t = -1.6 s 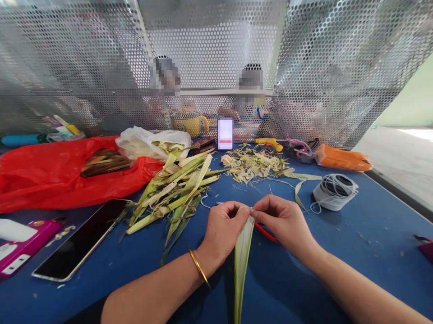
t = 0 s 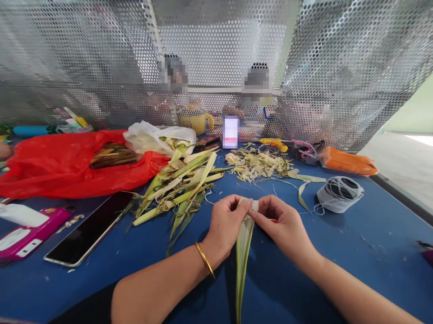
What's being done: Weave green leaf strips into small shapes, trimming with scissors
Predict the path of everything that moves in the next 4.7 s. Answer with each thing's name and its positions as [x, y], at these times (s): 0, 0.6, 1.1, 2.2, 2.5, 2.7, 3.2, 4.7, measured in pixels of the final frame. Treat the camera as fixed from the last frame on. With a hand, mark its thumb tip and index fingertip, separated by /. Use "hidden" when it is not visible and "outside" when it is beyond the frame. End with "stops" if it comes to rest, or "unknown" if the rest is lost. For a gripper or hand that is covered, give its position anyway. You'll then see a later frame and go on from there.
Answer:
long green leaf strip: [243, 249] [250, 251] [246, 250] [244, 249] [253, 247] [255, 248] [253, 247] [247, 250]
left hand: [254, 200]/[251, 209] [254, 201]/[249, 217] [254, 200]/[248, 216] [248, 199]/[243, 215] [253, 200]/[251, 212] [255, 203]/[256, 211] [254, 202]/[256, 210] [247, 197]/[247, 208]

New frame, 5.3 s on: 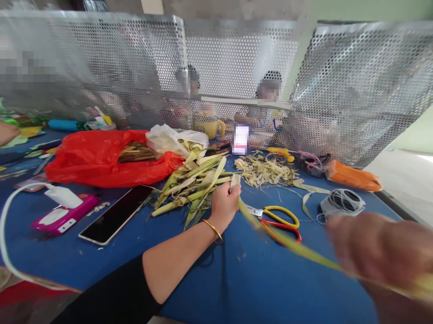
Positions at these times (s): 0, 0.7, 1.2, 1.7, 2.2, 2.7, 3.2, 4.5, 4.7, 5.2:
long green leaf strip: [235, 191] [237, 219] [231, 219] [236, 214] [244, 225] [243, 229] [245, 234] [242, 237] [240, 235] [242, 240]
narrow green leaf strip: [263, 210] [253, 219] [246, 223] [275, 173] [252, 186] [253, 169] [270, 194] [277, 204] [273, 199] [283, 198]
left hand: [239, 186]/[239, 194] [275, 191]/[262, 198] [272, 210]/[267, 216] [262, 187]/[261, 192] [272, 195]/[262, 201] [271, 199]/[263, 206] [277, 210]/[263, 212] [280, 222]/[264, 219] [280, 216]/[264, 217] [288, 220]/[275, 224]

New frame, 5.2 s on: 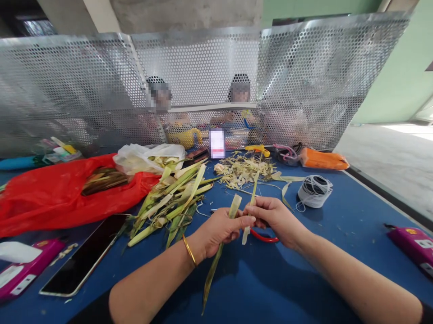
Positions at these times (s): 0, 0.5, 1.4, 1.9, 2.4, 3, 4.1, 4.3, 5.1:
long green leaf strip: [219, 252] [216, 254] [228, 254] [234, 253] [249, 258] [249, 258] [246, 257] [249, 258] [244, 256]
narrow green leaf strip: [252, 200] [264, 200] [264, 278] stops
left hand: [259, 221]/[251, 227] [258, 223]/[246, 230] [251, 209]/[257, 222] [257, 216]/[248, 221] [248, 208]/[249, 215] [246, 209]/[250, 216] [246, 205]/[246, 213] stops
right hand: [244, 209]/[245, 217] [271, 182]/[272, 187] [245, 206]/[249, 207] [246, 206]/[253, 207] [245, 211]/[250, 214] [246, 208]/[251, 214] [244, 210]/[250, 214] [247, 211]/[250, 217] [247, 215]/[247, 219]

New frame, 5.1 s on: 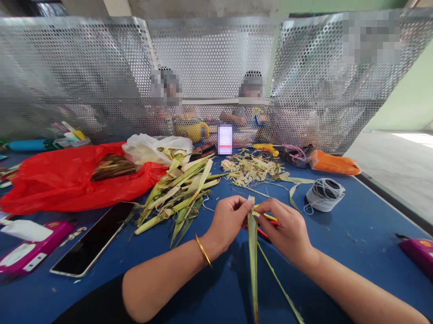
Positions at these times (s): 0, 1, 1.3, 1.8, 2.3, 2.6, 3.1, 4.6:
long green leaf strip: [253, 254] [253, 246] [250, 244] [257, 243] [252, 240] [239, 219] [221, 197] [235, 237]
pale green leaf strip: hidden hidden hidden hidden [257, 236] [269, 259] outside [236, 237]
left hand: [256, 201]/[253, 212] [257, 202]/[255, 211] [253, 201]/[251, 209] [253, 205]/[252, 214] [249, 198]/[246, 208] [238, 188]/[234, 198] [217, 176]/[217, 182] [264, 212]/[265, 231]
right hand: [258, 213]/[257, 217] [252, 208]/[261, 217] [251, 213]/[256, 215] [251, 212]/[260, 221] [252, 218]/[253, 222] [265, 248]/[256, 256] [384, 280]/[337, 294] [269, 196]/[273, 203]

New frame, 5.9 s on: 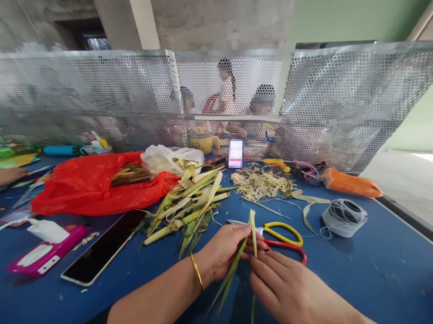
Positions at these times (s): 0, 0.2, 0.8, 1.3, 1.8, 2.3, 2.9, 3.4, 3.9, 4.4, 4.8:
long green leaf strip: [236, 259] [238, 262] [243, 268] [243, 264] [190, 214] [191, 212] [214, 239] [174, 208] [169, 204] [177, 195] [172, 196]
narrow green leaf strip: [255, 257] [253, 258] [244, 269] [240, 265] hidden hidden hidden hidden hidden hidden hidden
pale green leaf strip: [233, 265] [237, 268] [243, 268] [243, 264] hidden hidden hidden hidden hidden hidden hidden
long yellowish leaf strip: [212, 191] [212, 191] [212, 191] [212, 191] hidden hidden hidden hidden hidden [200, 174] [192, 173]
left hand: [255, 225]/[262, 239] [257, 226]/[264, 237] [267, 238]/[269, 254] [268, 245]/[267, 270] [218, 193]/[216, 202] [206, 200]/[203, 206] [243, 234]/[238, 239] [204, 197]/[202, 201] [189, 194]/[185, 196] [194, 179]/[192, 183] [192, 172]/[191, 175]
right hand: [259, 287]/[253, 287] [255, 282]/[249, 281] [267, 229]/[265, 227] [267, 231]/[273, 244] [269, 229]/[275, 238] [266, 233]/[269, 241] [285, 207]/[286, 211] [290, 205]/[293, 208] [286, 208]/[287, 211] [285, 208]/[287, 211] [285, 207]/[288, 214]

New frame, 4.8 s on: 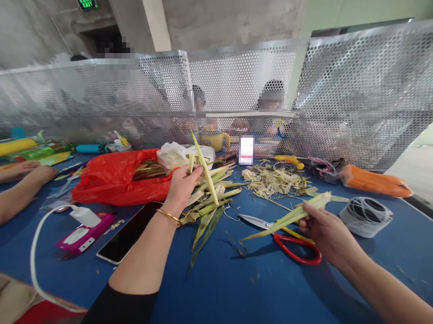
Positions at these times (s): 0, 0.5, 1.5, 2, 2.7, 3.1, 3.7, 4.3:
long green leaf strip: [187, 189] [193, 198] [192, 199] [226, 224] [223, 218] [185, 204] [183, 202] [179, 197]
long yellowish leaf strip: [205, 168] [214, 169] stops
left hand: [205, 167]/[204, 170] [219, 184]/[218, 182] [215, 186]/[210, 182] [253, 226]/[242, 223] [240, 213]/[236, 216] [210, 206]/[206, 208] [207, 209]/[202, 207] [198, 189]/[199, 183]
right hand: [299, 203]/[302, 210] [294, 205]/[302, 220] [277, 237]/[273, 239] [302, 212]/[300, 217] [312, 203]/[311, 206] [288, 236]/[280, 228] [296, 236]/[284, 215] [296, 235]/[286, 220]

